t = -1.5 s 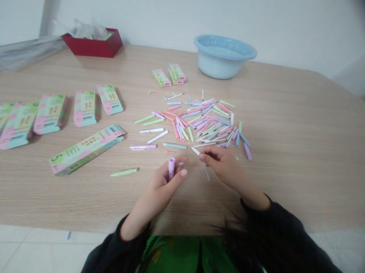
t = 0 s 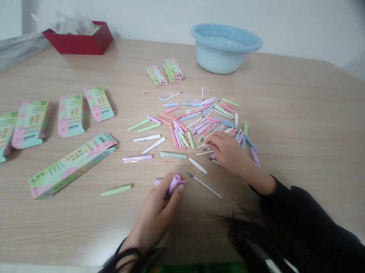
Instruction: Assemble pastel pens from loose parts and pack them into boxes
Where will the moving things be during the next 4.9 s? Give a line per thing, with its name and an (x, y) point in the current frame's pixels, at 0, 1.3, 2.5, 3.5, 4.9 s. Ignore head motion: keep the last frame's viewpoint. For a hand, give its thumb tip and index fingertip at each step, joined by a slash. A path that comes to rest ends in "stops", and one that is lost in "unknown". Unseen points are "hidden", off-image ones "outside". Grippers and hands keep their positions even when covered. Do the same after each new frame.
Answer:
purple pen upper barrel: (174, 184) (148, 196) (158, 192) (162, 194) (163, 196)
small white pen click mechanism: hidden (165, 194) (178, 190) (180, 192) (182, 193)
left hand: (183, 185)/(186, 184) (165, 187)/(172, 199) (175, 189)/(176, 199) (178, 191)/(178, 203) (181, 193)/(187, 197)
right hand: (208, 145)/(205, 149) (201, 146)/(198, 149) (189, 175)/(190, 180) (184, 191)/(188, 192) (188, 192)/(190, 193)

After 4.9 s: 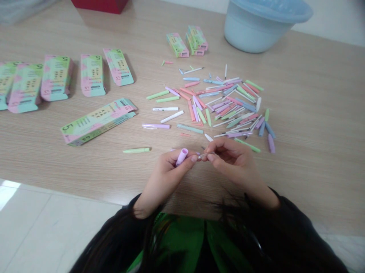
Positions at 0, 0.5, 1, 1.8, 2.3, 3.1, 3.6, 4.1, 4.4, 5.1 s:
purple pen upper barrel: (181, 158) (183, 158) (180, 154) (190, 146) (191, 148) (177, 149) (172, 129) (171, 132) (169, 131) (171, 134)
small white pen click mechanism: (200, 157) (201, 158) (196, 160) (196, 162) (196, 163) (246, 134) (233, 140) (231, 143) (234, 139) (227, 142)
left hand: (199, 157)/(204, 162) (199, 158)/(205, 161) (195, 154)/(197, 162) (187, 146)/(196, 153) (183, 144)/(197, 157) (182, 148)/(189, 150) (173, 132)/(173, 128) (174, 132)/(173, 127) (169, 128)/(169, 131) (173, 135)/(172, 132)
right hand: (207, 156)/(210, 157) (209, 157)/(209, 158) (199, 162)/(197, 162) (189, 179)/(182, 163) (194, 174)/(186, 168) (238, 132)/(237, 138) (227, 141)/(225, 147) (226, 145)/(224, 149) (229, 141)/(226, 145) (223, 144)/(221, 148)

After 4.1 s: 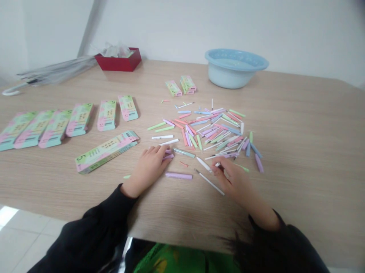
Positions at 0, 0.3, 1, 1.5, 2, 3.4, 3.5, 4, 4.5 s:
purple pen upper barrel: (168, 157) (166, 156) (168, 159) (180, 164) (186, 172) (171, 166) (171, 167) (165, 161) (179, 170)
white ink refill: (210, 183) (210, 183) (210, 183) (210, 183) (210, 183) (210, 183) (210, 183) (204, 177) (206, 176)
small white pen click mechanism: (218, 165) (221, 161) (216, 163) (209, 153) (195, 164) hidden hidden hidden hidden
left hand: (170, 157)/(170, 152) (166, 154)/(167, 156) (169, 159)/(169, 157) (183, 163)/(184, 172) (187, 174)/(187, 183) (174, 159)/(177, 167) (173, 159)/(177, 167) (166, 157)/(172, 159) (180, 170)/(186, 172)
right hand: (213, 166)/(213, 171) (216, 163)/(215, 167) (212, 165)/(212, 170) (204, 150)/(204, 157) (190, 162)/(192, 169) (197, 170)/(193, 165) (196, 171)/(193, 167) (206, 176)/(208, 177) (207, 176)/(208, 179)

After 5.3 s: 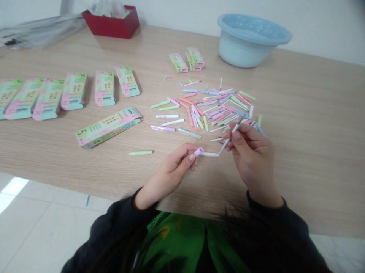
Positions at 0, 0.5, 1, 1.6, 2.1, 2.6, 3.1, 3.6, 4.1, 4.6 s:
purple pen upper barrel: (197, 154) (196, 154) (194, 154) (180, 156) (153, 161) (151, 161) hidden hidden hidden (177, 171)
white ink refill: (230, 136) (230, 132) (203, 144) (185, 146) (153, 148) (153, 149) (144, 150) (151, 150) (167, 153) (188, 165)
purple tapered pen lower barrel: hidden hidden hidden (194, 120) (194, 120) (194, 120) (193, 119) (194, 113) (198, 122) (209, 152)
left hand: (195, 154)/(201, 157) (196, 154)/(201, 157) (194, 154)/(198, 160) (186, 152)/(181, 170) (156, 154)/(154, 170) (153, 156)/(153, 172) (146, 155)/(148, 172) (149, 156)/(150, 174) (167, 159)/(164, 176) (187, 172)/(189, 180)
right hand: (231, 133)/(229, 127) (233, 131)/(232, 129) (202, 147)/(199, 153) (205, 156)/(203, 142) (212, 151)/(209, 149) (214, 149)/(209, 142) (193, 113)/(183, 115) (193, 120)/(195, 123) (187, 124)/(187, 124) (201, 157)/(199, 157)

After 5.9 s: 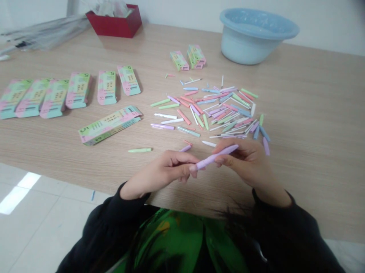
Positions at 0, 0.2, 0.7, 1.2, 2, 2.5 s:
purple pen upper barrel: (196, 167) (197, 164) (197, 165) (193, 158) (204, 158) (200, 158)
left hand: (201, 170)/(200, 177) (201, 164)/(199, 172) (205, 168)/(199, 178) (205, 159)/(203, 160) (210, 159)/(200, 167) (212, 163)/(206, 167)

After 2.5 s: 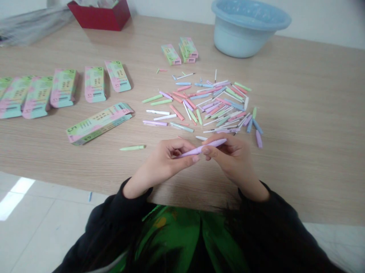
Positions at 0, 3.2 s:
open pastel pen box: (100, 123) (114, 141)
left hand: (203, 158)/(198, 161) (89, 192)/(133, 136)
right hand: (199, 151)/(204, 148) (153, 132)/(150, 137)

